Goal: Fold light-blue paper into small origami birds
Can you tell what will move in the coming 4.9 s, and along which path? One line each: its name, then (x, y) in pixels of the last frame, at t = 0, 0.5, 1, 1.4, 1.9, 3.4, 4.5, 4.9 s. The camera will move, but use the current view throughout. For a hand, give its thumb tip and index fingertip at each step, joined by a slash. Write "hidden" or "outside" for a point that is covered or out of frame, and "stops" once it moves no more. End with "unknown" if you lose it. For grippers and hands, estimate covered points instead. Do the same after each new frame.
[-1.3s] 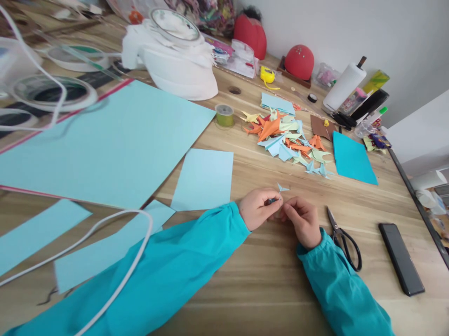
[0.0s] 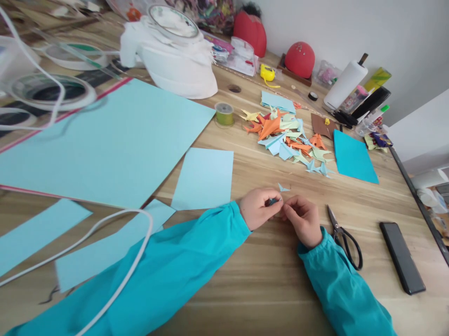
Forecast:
left hand: (284, 203)/(280, 210) (284, 203)/(282, 211) (285, 201)/(282, 210) (279, 204)/(283, 202) (281, 201)/(285, 201) (284, 202)/(287, 198) stops
right hand: (282, 205)/(283, 212) (285, 202)/(285, 210) (285, 203)/(284, 207) (288, 200)/(284, 201) (286, 201)/(284, 204) (294, 196)/(289, 202) (290, 198)/(284, 204) (285, 202)/(282, 203)

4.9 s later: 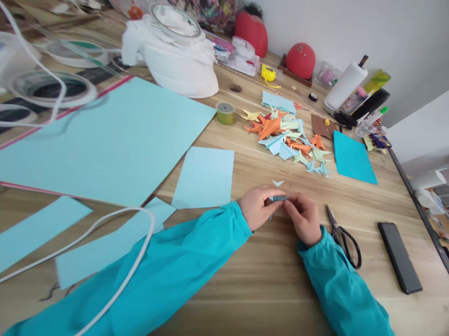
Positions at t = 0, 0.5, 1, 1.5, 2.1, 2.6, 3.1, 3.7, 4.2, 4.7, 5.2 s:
small light-blue origami bird: (278, 199) (277, 200) (277, 199) (278, 198) (279, 199) (278, 197) (279, 198) (280, 210) (277, 213) (277, 212) (279, 208)
left hand: (283, 201)/(288, 197) (285, 203)/(288, 201) (285, 202)/(288, 199) (284, 201)/(287, 196) (285, 203)/(289, 197) (283, 201)/(287, 194) (285, 203)/(289, 195) (287, 191)/(282, 204) (288, 200)/(281, 206) (288, 204)/(283, 205) (286, 199)/(282, 200)
right hand: (285, 202)/(282, 203) (290, 198)/(287, 204) (292, 197)/(288, 202) (287, 201)/(285, 201) (290, 200)/(287, 200) (293, 198)/(289, 195) (289, 199)/(285, 199) (288, 207)/(279, 201) (286, 212)/(278, 204) (287, 209)/(281, 201) (291, 201)/(288, 195)

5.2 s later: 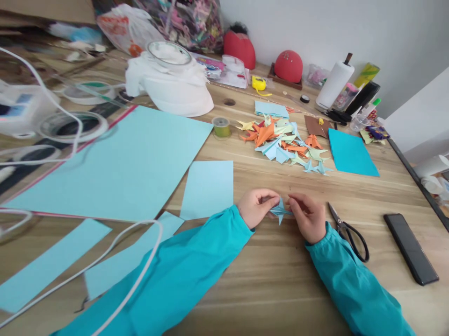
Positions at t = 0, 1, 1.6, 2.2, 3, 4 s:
right hand: (290, 201)/(287, 197) (285, 202)/(282, 204) (283, 205)/(281, 206) (280, 209)/(282, 210) (282, 210)/(283, 207) (287, 204)/(287, 206)

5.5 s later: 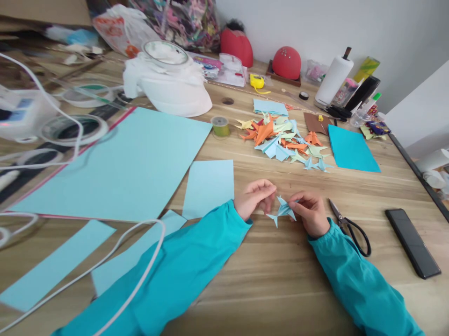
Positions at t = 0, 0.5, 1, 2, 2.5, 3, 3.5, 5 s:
small light-blue origami bird: (284, 208) (284, 207) (281, 207) (278, 201) (277, 203) (274, 203) (272, 201) (276, 201)
left hand: (281, 187)/(274, 194) (292, 216)/(284, 208) (289, 218)/(292, 205) (286, 207)/(286, 200) (285, 210)/(283, 204) (289, 206)/(283, 205) (288, 201)/(281, 202) (283, 204)/(287, 208)
right hand: (289, 204)/(289, 203) (287, 205)/(285, 198) (285, 202)/(293, 198) (285, 209)/(284, 206) (285, 211)/(284, 212) (285, 207)/(288, 207) (286, 207)/(287, 204) (287, 203)/(289, 200)

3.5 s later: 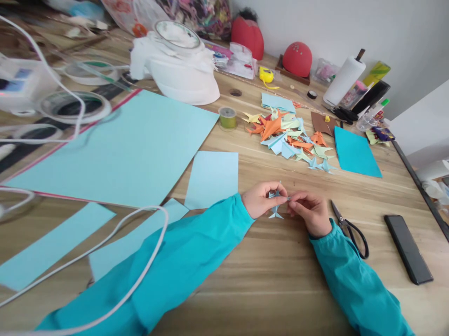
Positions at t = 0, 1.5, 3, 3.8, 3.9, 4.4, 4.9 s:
left hand: (293, 198)/(285, 199) (287, 202)/(291, 206) (284, 198)/(289, 201) (286, 199)/(290, 203) (286, 200)/(290, 203) (287, 200)/(291, 203) (286, 199)/(288, 201)
right hand: (290, 205)/(291, 202) (291, 201)/(293, 198) (290, 200)/(288, 201) (290, 200)/(288, 202) (290, 200)/(289, 203) (293, 201)/(287, 202) (289, 205)/(282, 202)

